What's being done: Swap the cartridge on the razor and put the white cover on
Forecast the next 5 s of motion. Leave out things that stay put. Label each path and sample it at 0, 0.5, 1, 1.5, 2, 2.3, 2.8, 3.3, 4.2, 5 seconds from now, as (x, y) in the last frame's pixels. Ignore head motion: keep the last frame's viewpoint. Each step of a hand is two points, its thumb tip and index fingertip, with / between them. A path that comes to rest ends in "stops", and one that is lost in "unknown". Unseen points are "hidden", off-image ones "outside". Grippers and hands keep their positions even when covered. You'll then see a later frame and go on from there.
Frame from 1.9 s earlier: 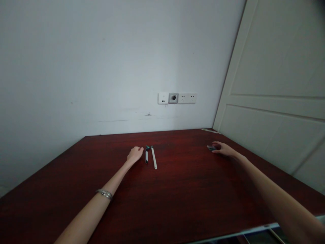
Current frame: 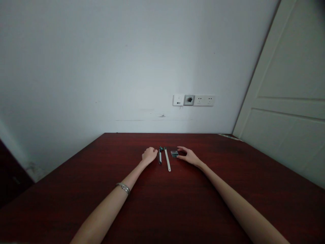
grey and black razor handle: (160, 157) (160, 157) (160, 157) (160, 157) (160, 155) (166, 149) (174, 148) (176, 150) (174, 155) (174, 159)
black and green razor cartridge: (162, 148) (162, 148) (162, 148) (162, 149) (162, 146) (168, 138) (176, 137) (174, 138) (172, 143) (170, 146)
left hand: (156, 150)/(156, 154) (157, 151)/(156, 155) (157, 151)/(156, 154) (162, 157)/(158, 158) (162, 156)/(159, 157) (167, 150)/(165, 154) (175, 151)/(172, 155) (177, 154)/(175, 159) (165, 132)/(175, 137) (168, 135)/(180, 141)
right hand: (178, 156)/(177, 147) (181, 152)/(179, 147) (181, 152)/(179, 148) (182, 152)/(179, 149) (182, 151)/(180, 148) (182, 147)/(180, 146) (176, 146)/(173, 146) (177, 146)/(176, 145) (173, 146)/(172, 152) (169, 149)/(172, 155)

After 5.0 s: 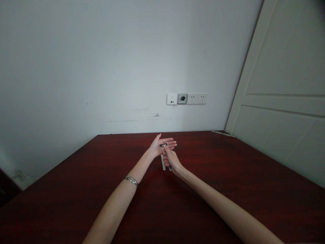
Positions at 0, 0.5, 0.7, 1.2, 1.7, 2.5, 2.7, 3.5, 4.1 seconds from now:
grey and black razor handle: (168, 158) (168, 158) (171, 155) (172, 155) (172, 155) (168, 146) (167, 147) (158, 139) (158, 141)
black and green razor cartridge: (163, 145) (162, 147) (157, 147) (150, 149) (153, 156) stops
white toothbrush: (163, 161) (163, 161) (163, 161) (163, 161) (163, 161) (163, 161) (163, 161) (161, 157) (167, 147)
left hand: (161, 134)/(173, 140) (161, 137)/(171, 140) (156, 137)/(165, 141) (148, 139)/(156, 145) (149, 139)/(156, 145) (169, 157)/(171, 151) (171, 154)/(173, 152) (161, 144)/(162, 143) (161, 146)/(161, 141)
right hand: (162, 148)/(165, 154) (164, 146)/(166, 154) (168, 143)/(168, 151) (170, 143)/(169, 151) (169, 143)/(167, 150) (168, 144)/(168, 143) (167, 145)/(168, 143) (161, 160)/(162, 156) (168, 153)/(167, 142)

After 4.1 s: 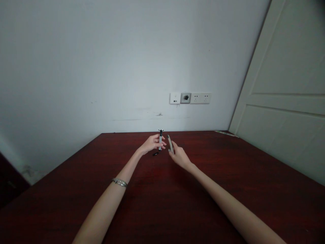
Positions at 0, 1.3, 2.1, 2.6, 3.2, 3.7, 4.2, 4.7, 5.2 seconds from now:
grey and black razor handle: (160, 140) (157, 144) (158, 143) (158, 144) (158, 144) (158, 144) (158, 144) (158, 143) (163, 150)
white toothbrush: (171, 146) (169, 139) (171, 139) (170, 140) (170, 140) (171, 140) (173, 140) (174, 140) (173, 137)
left hand: (164, 145)/(164, 140) (161, 145)/(165, 144) (161, 145)/(165, 144) (161, 146)/(165, 145) (161, 146)/(165, 144) (162, 146)/(166, 144) (162, 147)/(165, 145) (161, 146)/(165, 144) (168, 154)/(168, 149)
right hand: (171, 152)/(170, 141) (185, 144)/(172, 136) (185, 144)/(173, 136) (184, 145)/(172, 137) (186, 145)/(173, 137) (186, 146)/(173, 138) (187, 146)/(174, 138) (187, 145)/(175, 138) (182, 143)/(174, 135)

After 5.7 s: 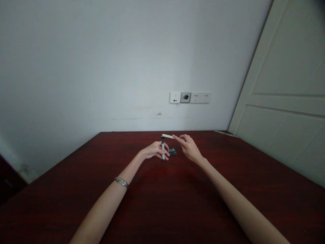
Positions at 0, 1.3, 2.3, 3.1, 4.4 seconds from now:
white toothbrush: (173, 137) (174, 138) (174, 138) (175, 134) (173, 147)
right hand: (183, 143)/(174, 136) (184, 144)/(175, 136) (183, 144)/(174, 136) (177, 139)/(175, 131) (173, 150)/(172, 143)

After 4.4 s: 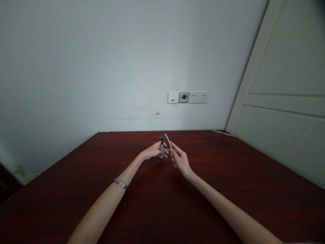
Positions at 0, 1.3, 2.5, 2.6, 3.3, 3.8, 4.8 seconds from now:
right hand: (171, 149)/(170, 143) (175, 148)/(171, 141) (169, 147)/(168, 145) (169, 146)/(168, 145) (166, 148)/(165, 148) (165, 148)/(164, 148) (164, 149)/(162, 149)

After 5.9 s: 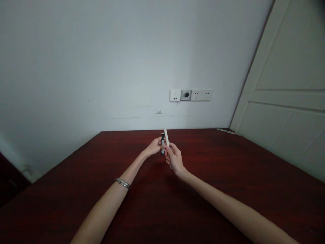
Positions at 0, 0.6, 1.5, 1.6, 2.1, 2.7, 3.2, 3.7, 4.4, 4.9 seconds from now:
white toothbrush: (168, 146) (166, 149) (176, 135) (174, 139) (176, 138) (181, 136) (173, 140) (172, 141) (177, 143) (171, 144)
left hand: (167, 148)/(167, 143) (165, 148)/(168, 142) (164, 145)/(165, 140) (164, 145)/(165, 140) (163, 145)/(166, 141) (163, 144)/(165, 139) (165, 145)/(167, 144) (167, 145)/(168, 145) (168, 147)/(166, 143) (170, 147)/(168, 143)
right hand: (166, 147)/(165, 146) (165, 149)/(164, 148) (178, 138)/(176, 138) (177, 140)/(175, 139) (179, 140)/(176, 138) (184, 138)/(181, 138) (175, 139)/(178, 145) (175, 140)/(177, 146) (174, 139)/(172, 143) (168, 141)/(167, 146)

